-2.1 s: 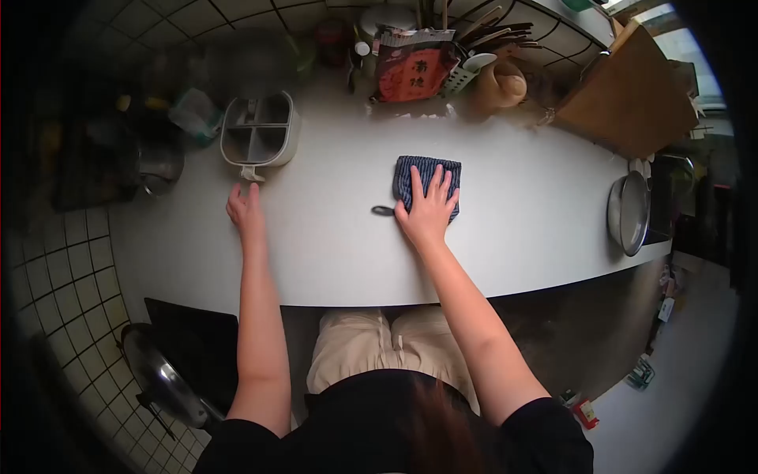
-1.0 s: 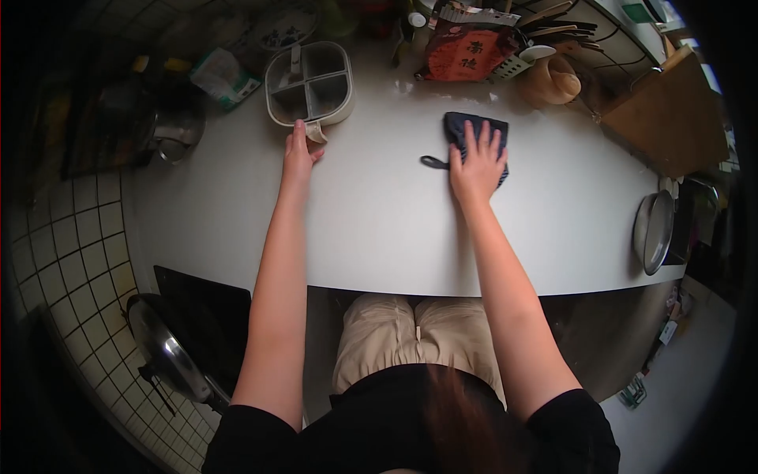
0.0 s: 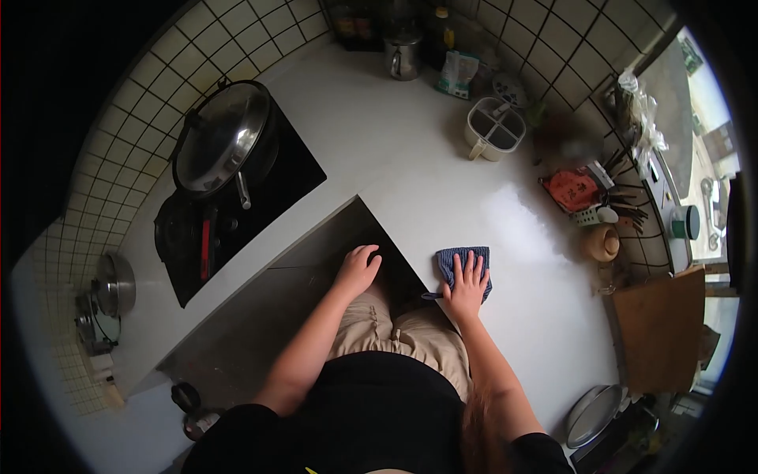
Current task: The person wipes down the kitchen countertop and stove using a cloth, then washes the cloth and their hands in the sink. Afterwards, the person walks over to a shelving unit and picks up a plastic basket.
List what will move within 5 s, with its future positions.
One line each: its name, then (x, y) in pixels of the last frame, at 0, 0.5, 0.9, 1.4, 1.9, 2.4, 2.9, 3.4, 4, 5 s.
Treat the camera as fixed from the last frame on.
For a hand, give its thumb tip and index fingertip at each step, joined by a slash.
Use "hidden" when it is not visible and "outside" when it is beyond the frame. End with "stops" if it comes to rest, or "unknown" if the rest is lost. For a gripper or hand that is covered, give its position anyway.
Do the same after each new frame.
blue striped cloth: (463, 270) (424, 186) (375, 114) (336, 133) (350, 189) (271, 243) (247, 210) (230, 258) (191, 276) (165, 271)
left hand: (377, 257)/(374, 245) (328, 227)/(317, 213) (326, 220)/(312, 196) (325, 219)/(313, 192) (309, 236)/(298, 226) (271, 281)/(262, 273) (207, 307)/(204, 300) (213, 304)/(202, 296) (188, 319)/(182, 313) (157, 287)/(154, 278)
right hand: (446, 284)/(459, 255) (406, 202)/(417, 172) (362, 126)/(366, 105) (339, 145)/(325, 130) (349, 203)/(335, 183) (279, 248)/(267, 237) (252, 225)/(242, 211) (235, 272)/(221, 257) (191, 294)/(183, 277) (165, 280)/(160, 262)

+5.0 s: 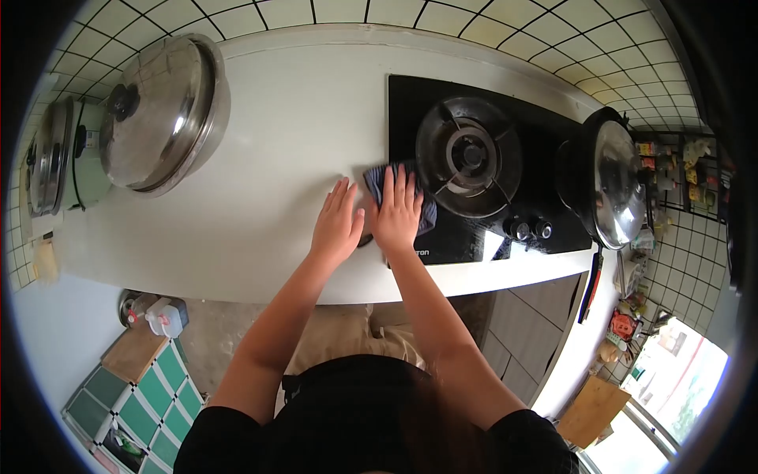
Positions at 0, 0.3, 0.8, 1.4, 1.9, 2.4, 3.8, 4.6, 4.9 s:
blue striped cloth: (399, 194) (388, 123) (389, 150) (455, 253) (544, 86) (506, 76) (377, 75) (353, 160) (361, 212)
left hand: (360, 211)/(354, 185) (347, 220)/(342, 193) (337, 226)/(331, 201) (397, 193)/(399, 170) (405, 110)/(404, 93) (387, 110)/(388, 87) (320, 151)/(320, 127) (309, 211)/(310, 189) (311, 242)/(313, 223)
right hand: (373, 200)/(393, 170) (368, 132)/(394, 108) (372, 169)/(387, 140) (466, 250)/(458, 233) (554, 95)/(554, 82) (507, 84)/(513, 81) (381, 70)/(372, 63) (364, 160)/(360, 158) (364, 214)/(362, 211)

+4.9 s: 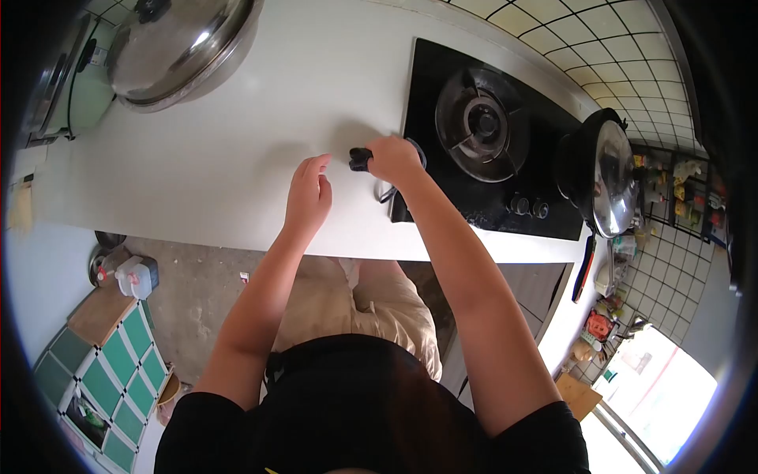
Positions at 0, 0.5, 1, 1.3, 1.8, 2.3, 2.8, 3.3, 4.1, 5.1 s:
blue striped cloth: (372, 159) (398, 245) (480, 323) (499, 349) (506, 378) (527, 357) (575, 309) (562, 285) (576, 289) (537, 287)
red-handled wok with steel lid: (602, 175) (602, 175) (602, 175) (602, 175) (602, 175) (602, 175) (602, 175) (604, 175) (588, 148) (528, 138)
left hand: (320, 178)/(327, 157) (345, 250)/(355, 235) (406, 316)/(416, 308) (447, 337)/(452, 324) (486, 375)/(498, 363) (519, 363)/(527, 348) (583, 274)/(575, 273) (599, 255)/(591, 259) (598, 270)/(589, 276) (552, 257)/(540, 260)
right hand: (376, 161)/(373, 159) (378, 257)/(377, 253) (488, 324)/(491, 316) (515, 357)/(519, 346) (529, 380)/(528, 375) (533, 361)/(543, 339) (580, 307)/(581, 296) (573, 270)/(570, 262) (564, 302)/(567, 289) (536, 297)/(530, 283)

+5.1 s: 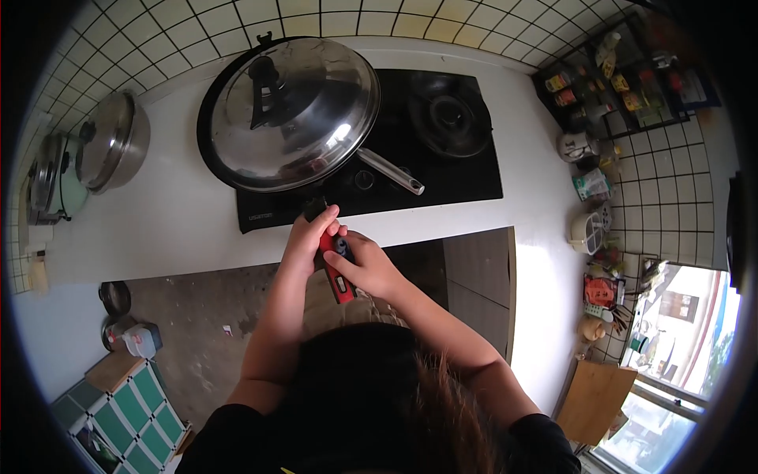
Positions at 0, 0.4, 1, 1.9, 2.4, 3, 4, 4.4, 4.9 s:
blue striped cloth: (341, 248) (432, 247) (401, 209) (517, 211) (523, 152) (381, 45) (410, 59) (392, 51) (451, 57)
left hand: (335, 207)/(331, 217) (331, 205)/(330, 218) (272, 226)/(324, 222) (429, 224)/(433, 231) (424, 186)/(425, 178) (399, 145)/(399, 138) (421, 62)/(417, 55) (398, 64)/(394, 65) (453, 70)/(447, 70)
right hand: (329, 258)/(339, 248) (434, 253)/(440, 239) (392, 237)/(383, 222) (522, 212)/(520, 204) (537, 149)/(527, 139) (390, 52)/(379, 43) (410, 74)/(402, 66) (397, 71)/(390, 69) (455, 70)/(448, 66)

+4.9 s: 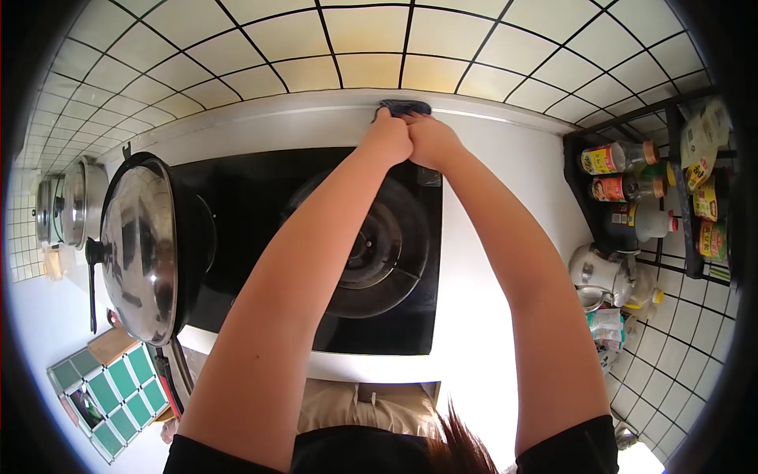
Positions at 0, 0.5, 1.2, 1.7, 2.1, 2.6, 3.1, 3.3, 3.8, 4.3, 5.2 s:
blue striped cloth: (404, 111) (466, 132) (484, 206) (482, 275) (459, 343) (394, 377) (256, 400) (250, 418) (253, 425) (268, 384) (306, 376)
left hand: (403, 138)/(400, 133) (450, 159)/(450, 153) (468, 234)/(470, 223) (462, 303)/(467, 286) (436, 363)/(442, 353) (368, 388)/(375, 382) (232, 411)/(229, 397) (226, 408)/(238, 395) (230, 419)/(240, 411) (213, 413)/(238, 401) (218, 418)/(234, 414)
right hand: (402, 141)/(396, 129) (452, 161)/(453, 144) (463, 237)/(471, 214) (460, 299)/(471, 277) (439, 355)/(449, 338) (375, 385)/(383, 372) (261, 398)/(254, 390) (262, 418)/(248, 410) (264, 429)/(257, 413) (272, 393)/(272, 381) (308, 386)/(305, 380)

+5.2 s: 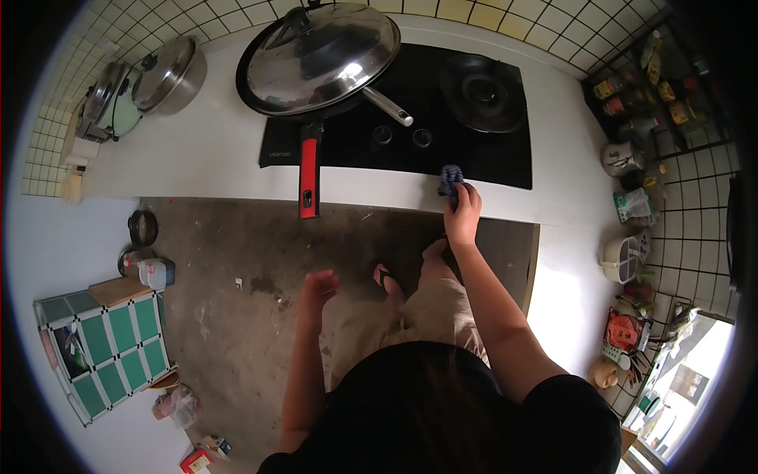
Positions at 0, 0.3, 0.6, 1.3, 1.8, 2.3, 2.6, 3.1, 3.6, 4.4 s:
blue striped cloth: (451, 182) (352, 200) (413, 154) (398, 47) (402, 127) (438, 131) (511, 145) (478, 144) (511, 156) (527, 90)
left hand: (309, 275)/(329, 273) (331, 255)/(349, 255) (349, 224)/(359, 224) (399, 159)/(365, 146) (401, 166)/(369, 144) (424, 169)/(408, 144) (450, 174)/(446, 150) (450, 185)/(446, 161) (485, 172)/(479, 146) (487, 170)/(475, 137)
right hand: (446, 203)/(451, 185) (364, 214)/(361, 197) (419, 169)/(420, 152) (406, 57)/(395, 53) (419, 128)/(407, 128) (455, 144)/(442, 134) (512, 162)/(510, 145) (481, 158)/(476, 140) (514, 171)/(510, 155) (526, 98)/(517, 87)

